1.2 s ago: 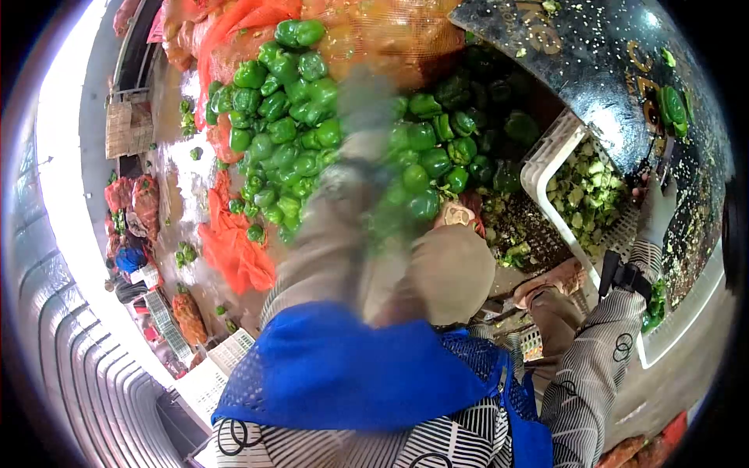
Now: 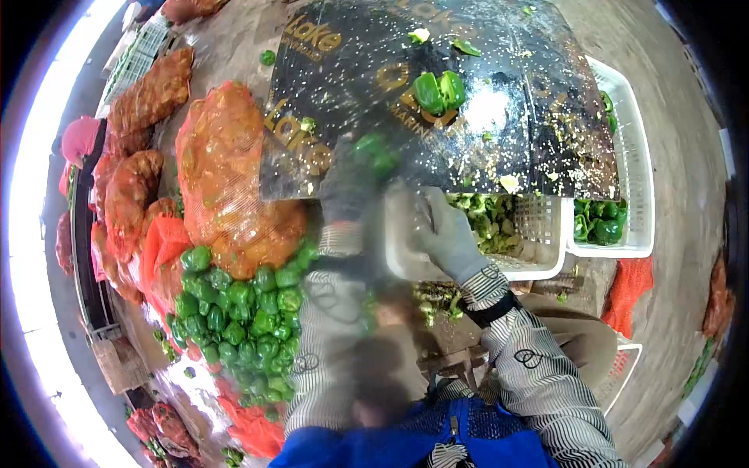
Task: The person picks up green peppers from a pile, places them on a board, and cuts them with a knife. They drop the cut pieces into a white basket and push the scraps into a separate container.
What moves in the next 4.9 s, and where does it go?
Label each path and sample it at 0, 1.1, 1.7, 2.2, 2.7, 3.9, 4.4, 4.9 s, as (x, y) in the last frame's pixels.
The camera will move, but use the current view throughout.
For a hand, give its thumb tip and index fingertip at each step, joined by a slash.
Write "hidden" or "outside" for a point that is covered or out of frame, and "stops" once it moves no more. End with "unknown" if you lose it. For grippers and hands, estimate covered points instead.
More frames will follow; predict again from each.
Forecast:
knife: (421, 208) (450, 166) (460, 194) (466, 197) (435, 192) (432, 222) (467, 179) (468, 177)
round green pepper: (374, 156) (394, 106) stops
large green pepper with stem: hidden hidden hidden hidden (327, 207) (384, 126) (404, 107) (404, 107)
left hand: (365, 163)/(363, 147) (293, 205)/(287, 199) (294, 290)/(275, 292) (303, 298)/(281, 295) (339, 224)/(305, 191) (385, 160)/(384, 126) (268, 245)/(253, 237) (275, 276)/(257, 271)
right hand: (417, 229)/(423, 194) (436, 201)/(450, 174) (446, 230)/(457, 213) (456, 245)/(469, 219) (438, 241)/(446, 203) (439, 245)/(441, 223) (463, 214)/(468, 208) (461, 211)/(466, 203)

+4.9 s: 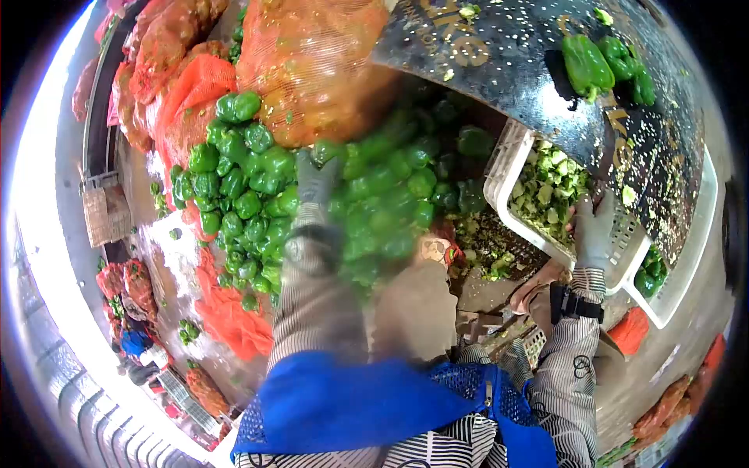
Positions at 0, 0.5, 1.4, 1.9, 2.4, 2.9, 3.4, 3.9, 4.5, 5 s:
knife: (605, 167) (584, 199) (583, 206) (573, 186) (562, 167) (550, 148) (577, 122) (584, 164) (574, 175) (574, 199)
green pepper: (325, 153) (551, 116) (573, 110) (569, 108) (574, 112) (549, 79) (573, 101) stops
green pepper: hidden hidden hidden hidden hidden hidden hidden (295, 160) (543, 99) (539, 93)
left hand: (339, 156)/(316, 142) (552, 137)/(542, 85) (574, 130)/(552, 91) (548, 124)/(539, 89) (560, 135)/(543, 102) (550, 70)/(515, 42) (308, 114)/(287, 106) (303, 162)/(272, 149) (548, 135)/(522, 60) (550, 120)/(517, 67)
right hand: (583, 192)/(589, 188) (578, 212)/(601, 177) (574, 212)/(586, 205) (572, 190)/(585, 174) (569, 184)/(577, 167) (543, 180)/(557, 156) (556, 163)/(562, 158) (554, 202)/(566, 190) (568, 188)/(577, 177) (537, 156)/(543, 143)

